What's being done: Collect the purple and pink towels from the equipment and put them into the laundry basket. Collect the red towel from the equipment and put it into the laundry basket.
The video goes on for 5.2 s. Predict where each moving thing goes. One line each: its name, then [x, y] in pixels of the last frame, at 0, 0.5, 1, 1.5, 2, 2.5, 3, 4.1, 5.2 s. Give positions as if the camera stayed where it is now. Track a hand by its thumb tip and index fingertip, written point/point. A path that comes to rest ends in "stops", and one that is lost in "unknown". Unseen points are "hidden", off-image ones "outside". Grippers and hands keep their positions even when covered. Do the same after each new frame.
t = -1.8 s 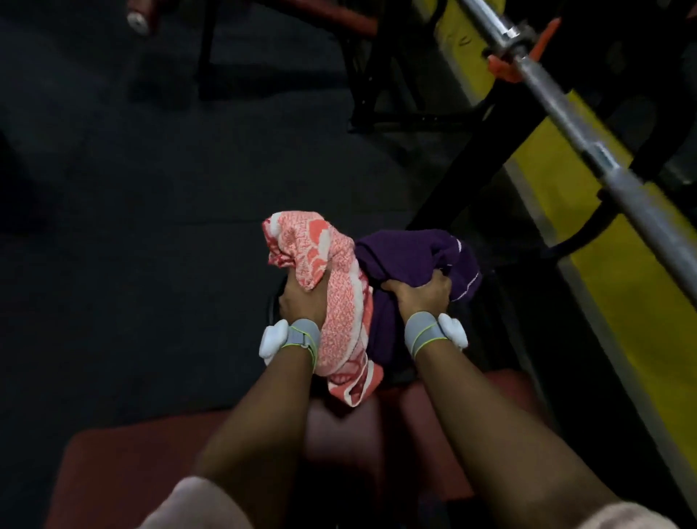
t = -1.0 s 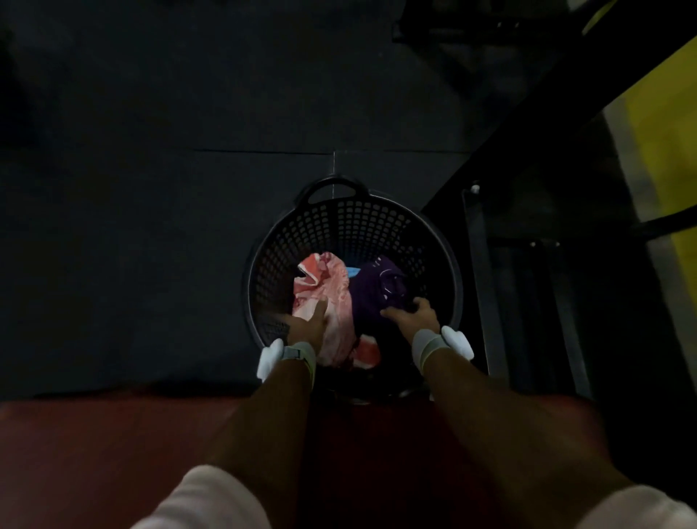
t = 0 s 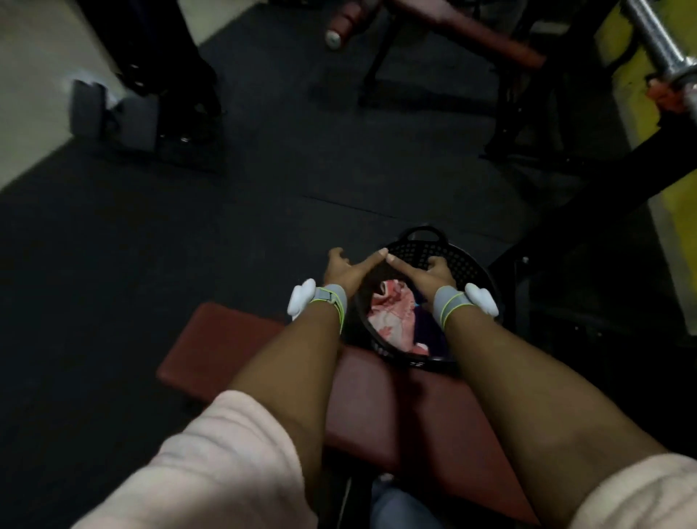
left hand: [380, 249]/[339, 248] outside unknown
right hand: [380, 253]/[422, 255] outside unknown

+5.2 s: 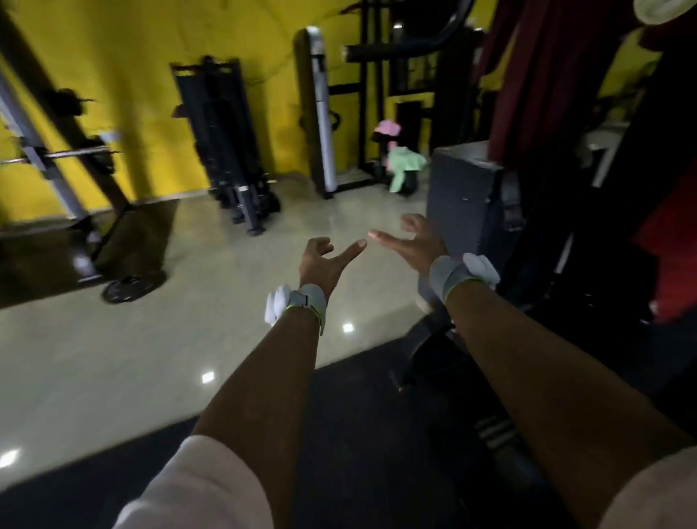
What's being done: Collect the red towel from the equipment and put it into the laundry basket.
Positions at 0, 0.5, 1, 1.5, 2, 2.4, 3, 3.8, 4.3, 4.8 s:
red towel: [671, 249] [671, 249] [671, 249] [671, 249] [671, 249] outside [604, 93] [521, 159] [425, 258] [404, 223]
left hand: [366, 237]/[339, 238] [481, 161]/[463, 165] [597, 96]/[590, 99] outside outside outside [617, 59]/[623, 68] [484, 155]/[490, 163] [433, 192]/[446, 183] [435, 162]/[437, 143]
right hand: [374, 226]/[401, 215] [486, 161]/[526, 159] [614, 92]/[690, 99] outside outside outside [629, 60]/[675, 24] [489, 159]/[521, 147] [458, 172]/[463, 171] [434, 135]/[436, 120]

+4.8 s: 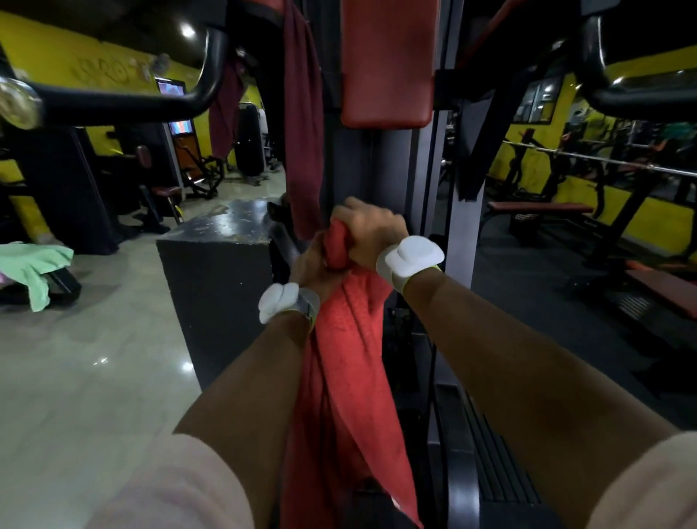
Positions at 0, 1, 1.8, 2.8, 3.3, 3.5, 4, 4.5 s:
red towel: [348, 360] [328, 298] [330, 243] [369, 223] [371, 115] [364, 60] [355, 84] [382, 152]
maroon towel: [304, 120] [304, 120] [304, 120] [304, 120] [313, 88] [310, 84] [317, 141] [360, 242]
left hand: [355, 263]/[327, 237] [303, 220]/[294, 208] [278, 231]/[304, 231] [344, 196]/[331, 215] [329, 83]/[283, 82] [337, 53]/[288, 75] [322, 114]/[311, 120] [363, 161]/[351, 159]
right hand: [351, 231]/[334, 211] [303, 278]/[378, 226] [355, 225]/[347, 244] [373, 214]/[372, 221] [368, 107]/[389, 118] [356, 59]/[384, 71] [346, 93]/[373, 91] [382, 149]/[403, 145]

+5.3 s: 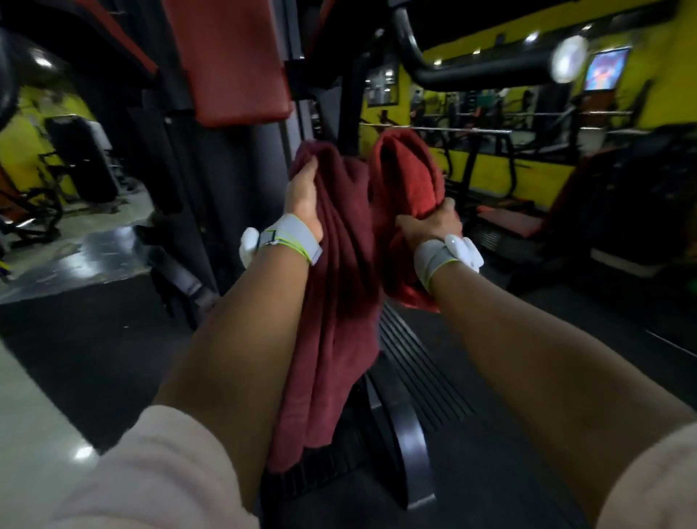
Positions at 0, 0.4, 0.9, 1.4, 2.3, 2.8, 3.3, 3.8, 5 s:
red towel: [405, 207] [695, 222] outside outside [577, 140] [498, 141] [449, 139] [405, 138] [341, 126]
maroon towel: [335, 289] [614, 352] outside outside [562, 153] [488, 150] [442, 146] [399, 143] [334, 127]
left hand: [317, 155]/[336, 165] outside/[622, 215] outside outside [557, 138]/[537, 133] [487, 147]/[471, 142] [439, 142]/[428, 139] [399, 141]/[389, 139] [335, 129]/[330, 126]
right hand: [402, 216]/[434, 209] [678, 244]/[690, 250] outside outside [573, 148]/[584, 145] [497, 150]/[504, 147] [447, 143]/[452, 142] [405, 140]/[409, 141] [341, 130]/[344, 129]

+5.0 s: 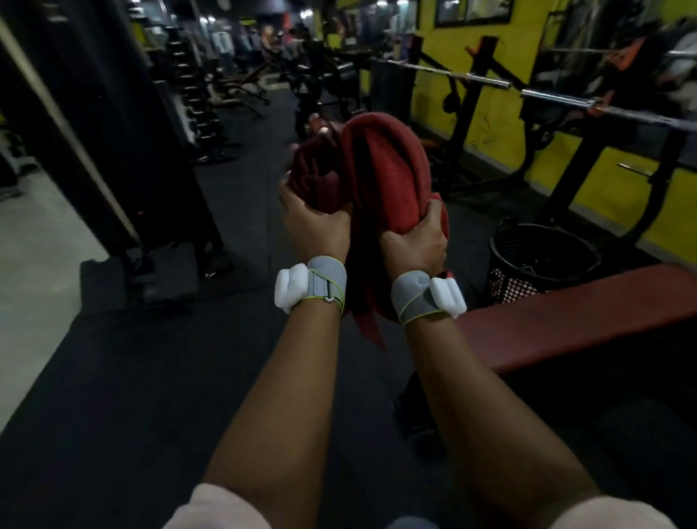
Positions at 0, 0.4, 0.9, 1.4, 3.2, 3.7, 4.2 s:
red towel: [392, 185] [368, 125] [423, 108] [502, 124] hidden hidden [545, 273]
maroon towel: [330, 202] [337, 136] [403, 115] [487, 127] hidden hidden [524, 264]
left hand: [343, 206]/[302, 180] [347, 130]/[315, 113] [408, 109]/[395, 97] [485, 123]/[478, 115] unknown
right hand: [386, 228]/[412, 208] [366, 148]/[385, 135] [415, 121]/[433, 114] [483, 128]/[501, 132] unknown

